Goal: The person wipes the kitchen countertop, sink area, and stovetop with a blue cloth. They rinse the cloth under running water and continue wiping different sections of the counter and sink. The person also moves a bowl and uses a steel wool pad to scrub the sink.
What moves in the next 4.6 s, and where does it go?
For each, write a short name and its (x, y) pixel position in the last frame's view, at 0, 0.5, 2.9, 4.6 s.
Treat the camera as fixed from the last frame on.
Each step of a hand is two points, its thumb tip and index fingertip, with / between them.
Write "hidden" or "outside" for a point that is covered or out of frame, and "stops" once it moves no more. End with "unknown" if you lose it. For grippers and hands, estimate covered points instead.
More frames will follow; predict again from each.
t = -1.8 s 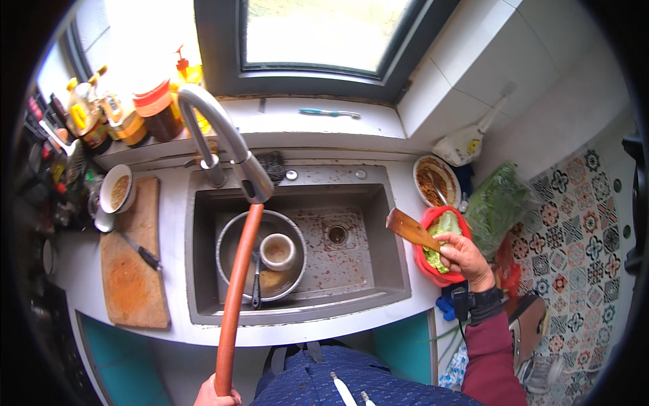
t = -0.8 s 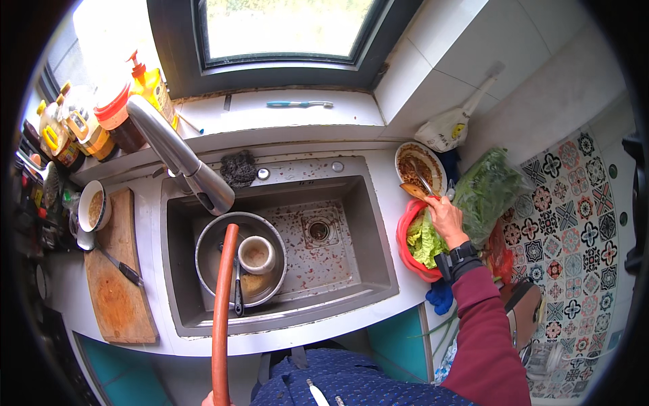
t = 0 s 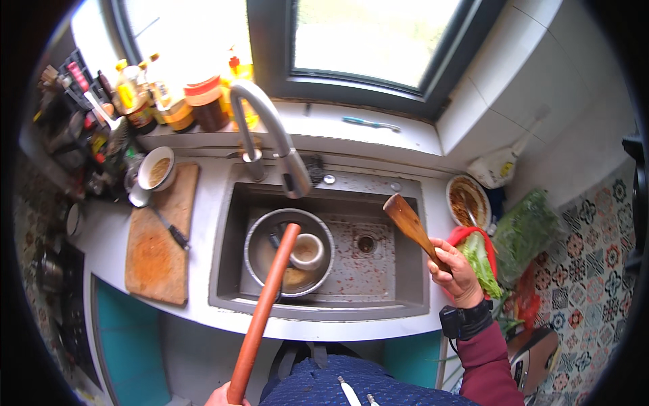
long reddish wooden rolling pin: (264, 310) (192, 333) (85, 300) (84, 303)
wooden spatula: (416, 231) (275, 210) (90, 55) hidden
left hand: outside/(247, 392) outside (108, 365)/(110, 364) (105, 355)/(109, 351)
right hand: (439, 249)/(427, 239) (310, 270)/(285, 228) (83, 51)/(88, 44) (51, 153)/(47, 144)

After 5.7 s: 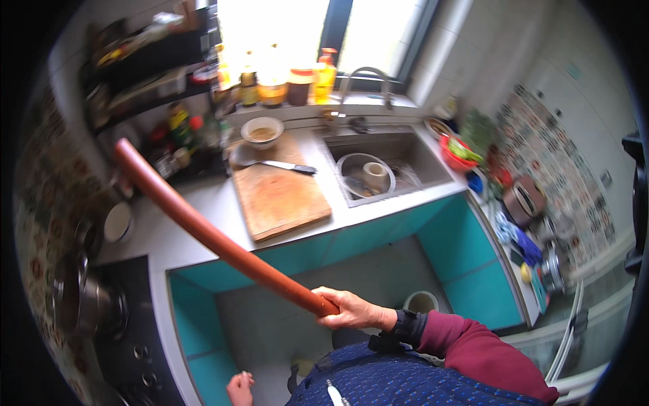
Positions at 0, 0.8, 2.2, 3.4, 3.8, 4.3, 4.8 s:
long reddish wooden rolling pin: (218, 244) (495, 209) (486, 175) (449, 177) (468, 176) (545, 219) (568, 303)
blue cloth: (475, 182) (475, 182) (485, 187) (435, 159) (461, 139) (518, 225) (535, 297)
left hand: (248, 375)/(249, 376) (440, 228)/(434, 233) (501, 198)/(495, 193) (442, 154)/(441, 156) (465, 136)/(469, 142) (527, 250)/(525, 249) (536, 308)/(538, 307)
right hand: (319, 323)/(306, 303) (491, 275)/(491, 270) (492, 228)/(501, 215) (476, 226)/(480, 208) (489, 227)/(476, 223) (548, 252)/(556, 255) (550, 303)/(568, 300)

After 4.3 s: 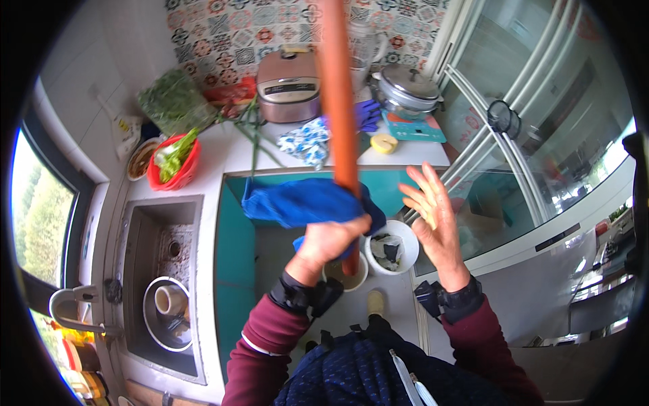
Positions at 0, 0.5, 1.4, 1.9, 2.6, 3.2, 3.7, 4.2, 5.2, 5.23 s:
long reddish wooden rolling pin: (342, 127) (484, 141) (476, 199) (426, 205) (481, 222) (478, 202) (387, 207) (235, 288) hidden hidden
blue cloth: (309, 206) (429, 205) (417, 222) (388, 236) (411, 225) (387, 211) (309, 355) outside outside outside
left hand: (368, 215)/(363, 216) (452, 202)/(453, 200) (449, 211)/(439, 195) (395, 221)/(390, 218) (427, 201)/(406, 201) (415, 206)/(412, 196) (291, 364)/(293, 359) outside unknown
right hand: (419, 226)/(427, 167) (474, 207)/(499, 177) (515, 188)/(514, 184) (471, 233)/(478, 227) (490, 272)/(495, 269) (477, 240)/(480, 236) (407, 251)/(407, 243) (301, 324)/(296, 311) outside outside

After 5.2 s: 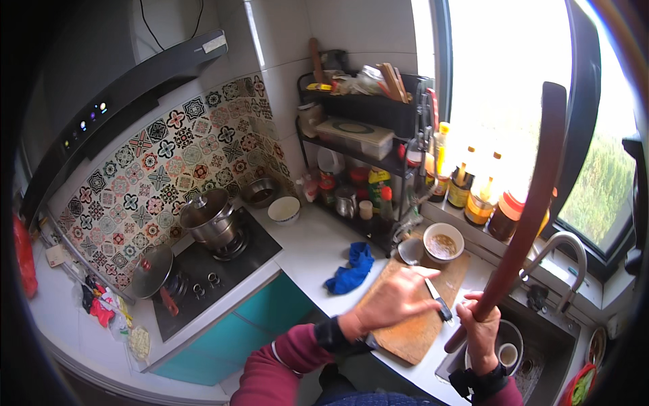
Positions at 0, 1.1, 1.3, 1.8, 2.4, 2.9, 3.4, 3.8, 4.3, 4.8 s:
long reddish wooden rolling pin: (527, 225) (290, 34) (300, 39) (313, 44) hidden hidden hidden hidden hidden hidden
blue cloth: (351, 270) (351, 270) (351, 270) (351, 270) (351, 270) (359, 263) (362, 298) (402, 300) (410, 269) (496, 319)
metal spatula with black handle: (428, 283) (428, 283) (428, 283) (428, 283) (428, 283) (428, 283) (435, 295) (491, 360) (513, 374) (516, 366)
left hand: (428, 302)/(429, 266) (300, 38)/(294, 42) (310, 46)/(305, 51) (319, 53)/(310, 58) (333, 189)/(339, 178) (358, 282)/(366, 267) (364, 297)/(364, 274) (413, 316)/(423, 298) (409, 276)/(409, 257) (484, 316)/(490, 297)
right hand: (459, 311)/(466, 301) (405, 331)/(410, 329) (403, 319)/(407, 317) (396, 311)/(398, 309) (390, 337)/(395, 333) (439, 329)/(447, 312) (444, 341)/(447, 338) outside outside outside

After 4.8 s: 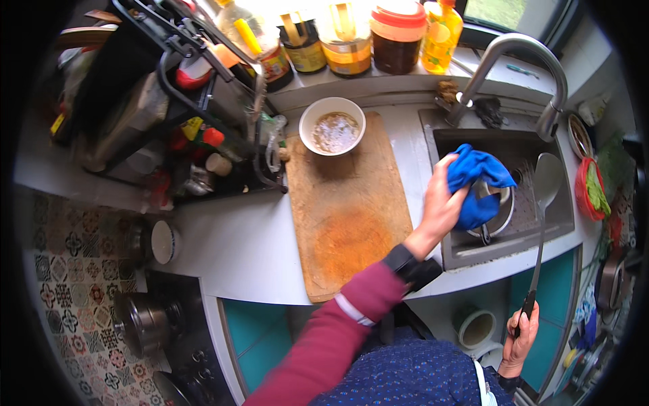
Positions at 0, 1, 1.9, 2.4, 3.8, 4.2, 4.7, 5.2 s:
blue cloth: (479, 186) (406, 238) (241, 254) (253, 228) (252, 283) (221, 246) (288, 291) (356, 314)
metal spatula with black handle: (542, 239) (511, 230) (469, 221) (470, 223) (415, 235) (368, 220) (345, 206) (359, 206)
left hand: (458, 186)/(449, 159) (379, 254)/(378, 217) (233, 267)/(230, 253) (260, 238)/(267, 227) (230, 288)/(234, 269) (220, 239)/(207, 235) (299, 301)/(299, 284) (361, 316)/(348, 304)
right hand: (524, 312)/(528, 296) (513, 297)/(516, 278) (491, 293)/(496, 273) (491, 299)/(496, 279) (472, 280)/(470, 258) (430, 258)/(429, 239) (404, 232)/(399, 213) (492, 260)/(488, 251)

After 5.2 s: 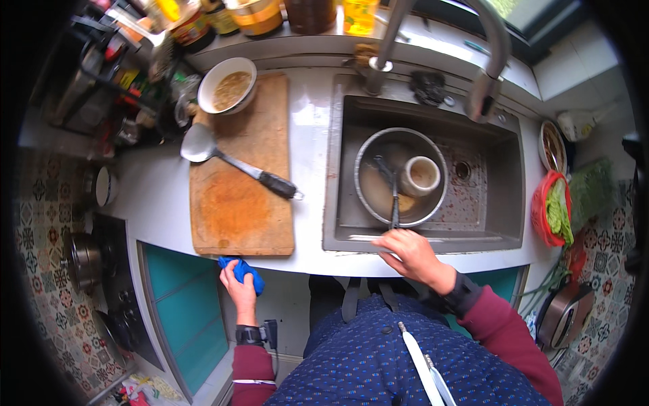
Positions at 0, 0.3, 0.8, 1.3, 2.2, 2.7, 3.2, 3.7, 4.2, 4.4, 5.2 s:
blue cloth: (243, 274) (315, 274) (411, 178) (420, 165) (436, 149) (431, 149) (421, 153) (412, 153) (433, 158) (435, 159) (424, 164)
left hand: (247, 277)/(236, 263) (325, 283)/(321, 265) (396, 201)/(390, 169) (407, 176)/(406, 148) (355, 78)/(352, 81) (421, 141)/(418, 140) (412, 146)/(408, 139) (408, 149)/(415, 152) (416, 145)/(412, 146) (417, 142)/(415, 141) (414, 151)/(418, 153)
right hand: (383, 253)/(376, 241) (442, 267)/(440, 261) (475, 259)/(475, 250) (439, 188)/(429, 177) (436, 164)/(442, 143) (425, 157)/(432, 148) (432, 144)/(428, 149) (410, 157)/(416, 152) (440, 166)/(440, 148) (440, 168)/(441, 151) (429, 160)/(427, 161)

